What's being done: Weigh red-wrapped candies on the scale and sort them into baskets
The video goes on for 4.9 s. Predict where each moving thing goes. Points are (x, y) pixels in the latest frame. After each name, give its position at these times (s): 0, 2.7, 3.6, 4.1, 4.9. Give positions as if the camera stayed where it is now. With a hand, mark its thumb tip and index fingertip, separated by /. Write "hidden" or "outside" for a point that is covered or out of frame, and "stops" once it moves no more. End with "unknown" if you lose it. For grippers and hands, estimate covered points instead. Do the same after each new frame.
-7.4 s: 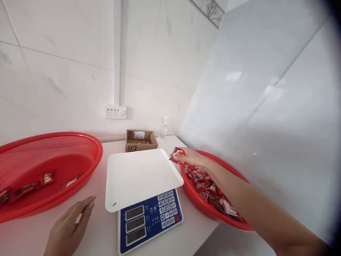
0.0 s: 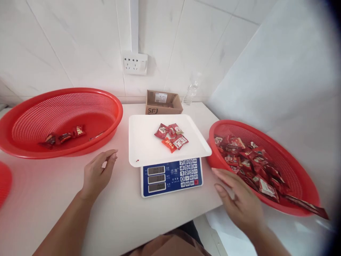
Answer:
large red candy packet: hidden (225, 148) (236, 139) (217, 135) (180, 127)
right hand: (218, 184)/(213, 170) (230, 137)/(232, 138) (245, 130)/(236, 132) (225, 140)/(222, 139) (191, 135)/(180, 131)

